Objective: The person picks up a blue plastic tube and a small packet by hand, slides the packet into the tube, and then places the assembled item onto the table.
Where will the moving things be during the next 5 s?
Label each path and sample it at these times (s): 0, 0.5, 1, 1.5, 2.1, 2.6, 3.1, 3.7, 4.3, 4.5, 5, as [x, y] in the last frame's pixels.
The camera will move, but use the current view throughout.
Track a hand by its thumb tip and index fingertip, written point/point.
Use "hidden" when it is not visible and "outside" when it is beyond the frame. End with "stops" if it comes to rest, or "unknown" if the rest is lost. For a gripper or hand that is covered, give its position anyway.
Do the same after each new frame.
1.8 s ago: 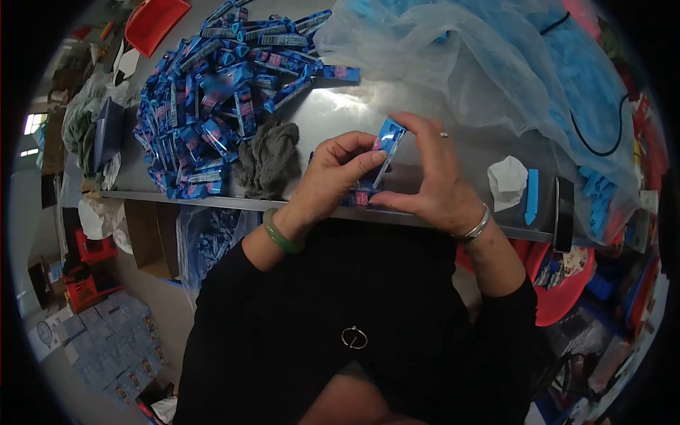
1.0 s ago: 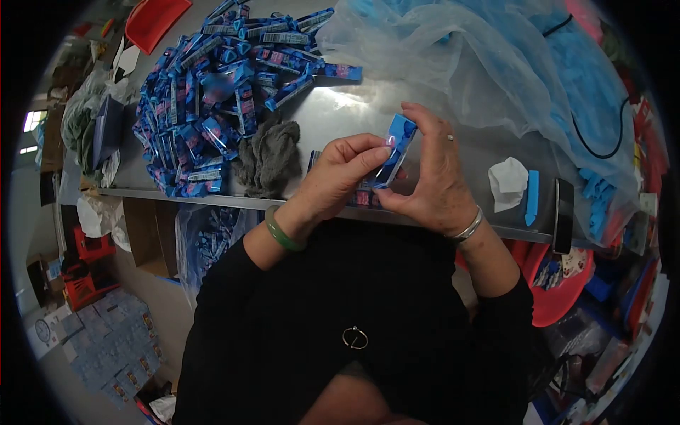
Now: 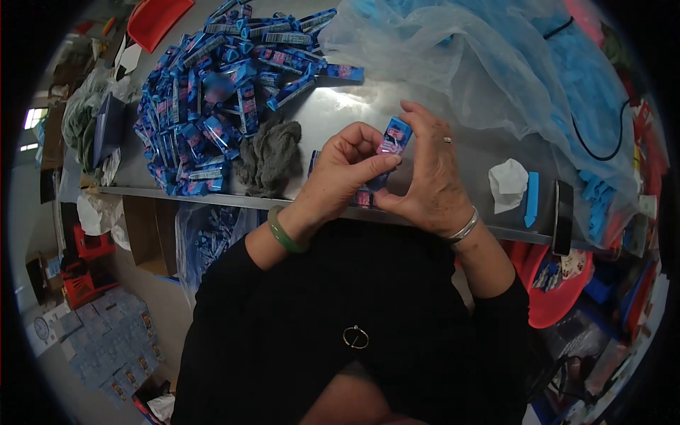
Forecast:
blue tube in printed sleeve: [390, 152] [389, 152] [386, 150] [388, 151] [386, 156] [388, 156] [183, 23] hidden hidden hidden hidden
blue plastic tube: hidden hidden hidden hidden hidden hidden hidden [475, 49] [453, 113] [447, 122] [433, 131]
left hand: [387, 154]/[392, 143] [380, 142]/[400, 146] [383, 149]/[391, 144] [391, 155]/[393, 143] [382, 146]/[401, 146] [384, 146]/[396, 149] [183, 26]/[170, 15] [359, 163]/[349, 148] [360, 166]/[353, 152] [360, 164]/[354, 153] [362, 156]/[359, 156]
right hand: [381, 188]/[402, 114] [380, 189]/[401, 115] [377, 186]/[400, 117] [377, 182]/[406, 115] [377, 191]/[405, 117] [375, 191]/[407, 117] [450, 45]/[456, 37] [456, 49]/[459, 42] [469, 122]/[476, 106] [465, 132]/[471, 115] [461, 132]/[458, 113]

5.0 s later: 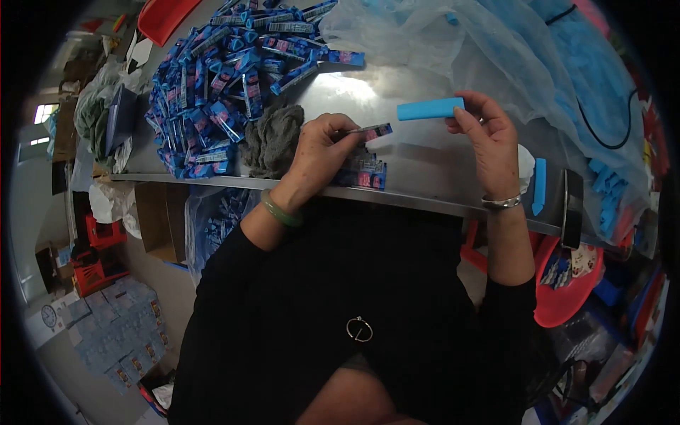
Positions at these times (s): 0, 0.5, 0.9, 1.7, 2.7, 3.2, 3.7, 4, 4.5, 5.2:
blue plastic tube: [430, 109] [424, 110] [402, 122] [377, 143] hidden hidden hidden hidden hidden hidden
printed blue sleeve packet: [364, 135] [374, 145] [383, 147] [381, 147] hidden hidden hidden hidden hidden hidden
blue plastic tube: hidden hidden hidden hidden hidden [444, 39] [446, 98] [428, 94] [430, 102] [397, 121]
printed blue sleeve packet: hidden hidden hidden hidden hidden hidden hidden [361, 160] [372, 147] [375, 149]
left hand: [361, 137]/[359, 137] [366, 146]/[372, 153] [379, 149]/[388, 149] [368, 125]/[398, 136] [333, 149]/[330, 132] [342, 161]/[342, 154] [350, 159]/[351, 158] [351, 157]/[349, 158] [355, 152]/[359, 148] [366, 157]/[372, 148]
right hand: [458, 109]/[455, 92] [467, 88]/[448, 81] [427, 103]/[421, 87] [376, 176]/[389, 99] [431, 26]/[434, 19] [434, 37]/[442, 30] [457, 105]/[454, 86] [434, 106]/[430, 89] [451, 88]/[444, 76] [418, 104]/[417, 85]

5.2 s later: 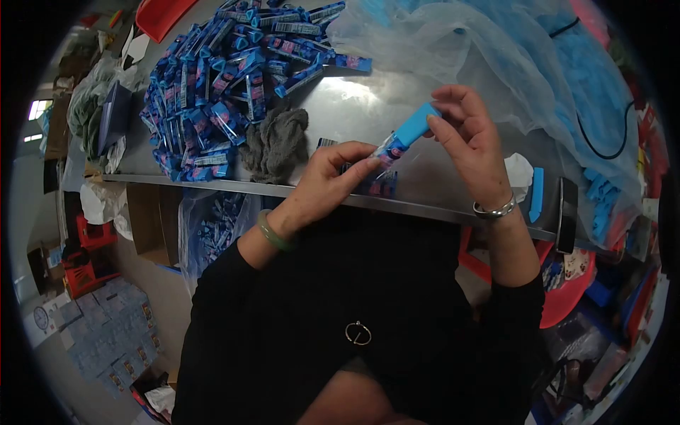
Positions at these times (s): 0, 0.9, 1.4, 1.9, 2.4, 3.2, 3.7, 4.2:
blue plastic tube: [410, 132] [363, 140] [215, 32] hidden hidden hidden hidden hidden
printed blue sleeve packet: [384, 158] [363, 140] [215, 32] hidden hidden hidden hidden hidden
blue plastic tube: hidden hidden hidden hidden hidden hidden [437, 87] [448, 116]
left hand: [375, 166]/[381, 156] [362, 128]/[381, 128] [225, 35]/[213, 19] [358, 171]/[358, 151] [357, 163]/[356, 163] [361, 160]/[361, 158] [366, 148]/[367, 145] [371, 155]/[373, 151]
right hand: [432, 117]/[430, 97] [369, 175]/[382, 95] [418, 34]/[420, 28] [400, 35]/[406, 30] [406, 32]/[407, 30] [401, 23]/[407, 20] [439, 97]/[437, 74] [456, 118]/[447, 91]

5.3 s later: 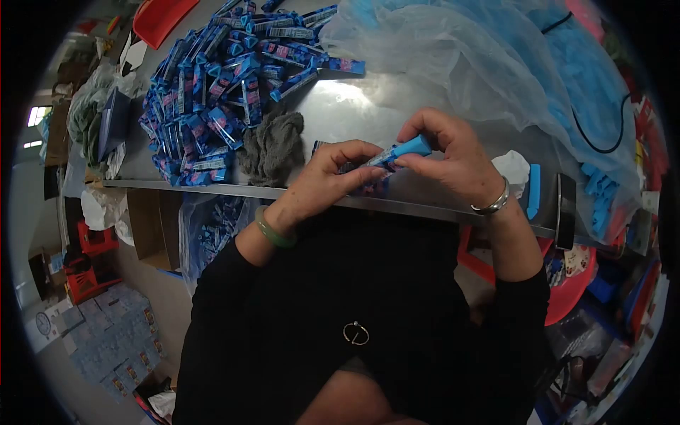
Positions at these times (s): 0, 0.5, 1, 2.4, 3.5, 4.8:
blue plastic tube: [404, 152] [383, 158] [372, 160] hidden hidden hidden
blue plastic tube: hidden hidden hidden hidden [438, 123] [412, 124]
left hand: [381, 173]/[388, 162] [377, 165]/[390, 161] [367, 146]/[391, 151] [363, 171]/[362, 155] [353, 171]/[351, 165] [359, 164]/[364, 165]
right hand: [405, 164]/[408, 145] [410, 149]/[410, 124] [365, 194]/[385, 122] [388, 31]/[395, 21] [434, 131]/[434, 114] [448, 97]/[432, 92]

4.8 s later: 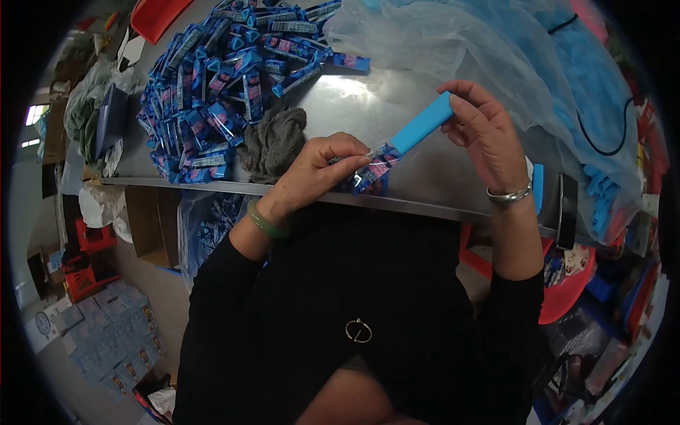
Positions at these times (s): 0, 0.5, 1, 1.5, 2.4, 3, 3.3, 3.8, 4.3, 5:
blue plastic tube: [421, 123] [419, 131] [416, 134] [404, 139] [377, 166] [375, 163] [373, 160] [182, 36] hidden hidden
printed blue sleeve packet: [374, 169] [371, 175] [374, 180] [380, 185] [377, 166] [375, 163] [373, 160] [182, 36] hidden hidden
left hand: [365, 162]/[370, 164] [366, 166]/[376, 165] [371, 168]/[379, 174] [384, 167]/[394, 166] [373, 136]/[397, 149] [366, 131]/[402, 148] [365, 129]/[399, 145] [177, 34]/[173, 25] [430, 173]/[434, 162] [509, 190]/[528, 183]
right hand: [458, 97]/[441, 91] [452, 101]/[433, 95] [443, 101]/[425, 98] [422, 123]/[422, 106] [377, 198]/[391, 128] [375, 197]/[393, 125] [370, 196]/[383, 127] [427, 65]/[424, 48] [382, 17]/outside [404, 34]/[401, 28]

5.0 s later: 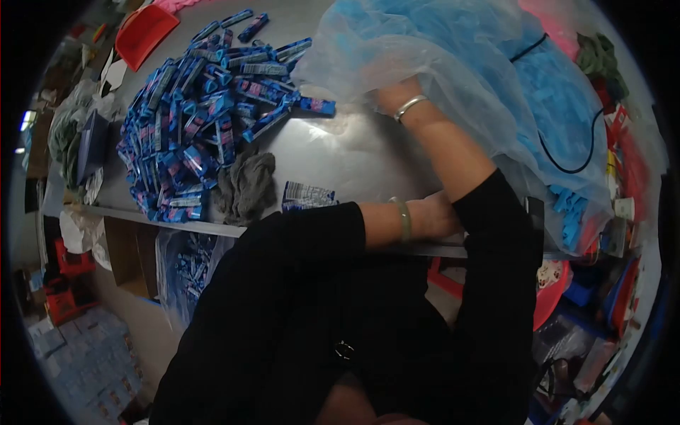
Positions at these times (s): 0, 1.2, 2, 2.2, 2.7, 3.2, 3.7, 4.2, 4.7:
blue plastic tube: hidden [352, 205] [373, 195] [383, 199] [361, 180] [345, 188] [327, 205] [320, 199] [147, 76]
printed blue sleeve packet: hidden hidden [319, 208] [322, 206] [326, 217] [328, 207] [328, 204] [321, 198] [148, 76]
left hand: [471, 221]/[490, 213] [281, 209]/[275, 202] [327, 211]/[323, 204] [322, 206]/[320, 203] [323, 211]/[325, 206] [329, 212]/[339, 204] [326, 200]/[333, 188] [318, 189]/[332, 185] [155, 75]/[145, 68]
right hand: [370, 74]/[367, 67] [380, 179]/[377, 168] [375, 195]/[371, 174] [384, 192]/[380, 171] [393, 153]/[381, 143] [362, 175]/[362, 154] [331, 232]/[338, 169] [323, 228]/[330, 160] [412, 94]/[410, 79]

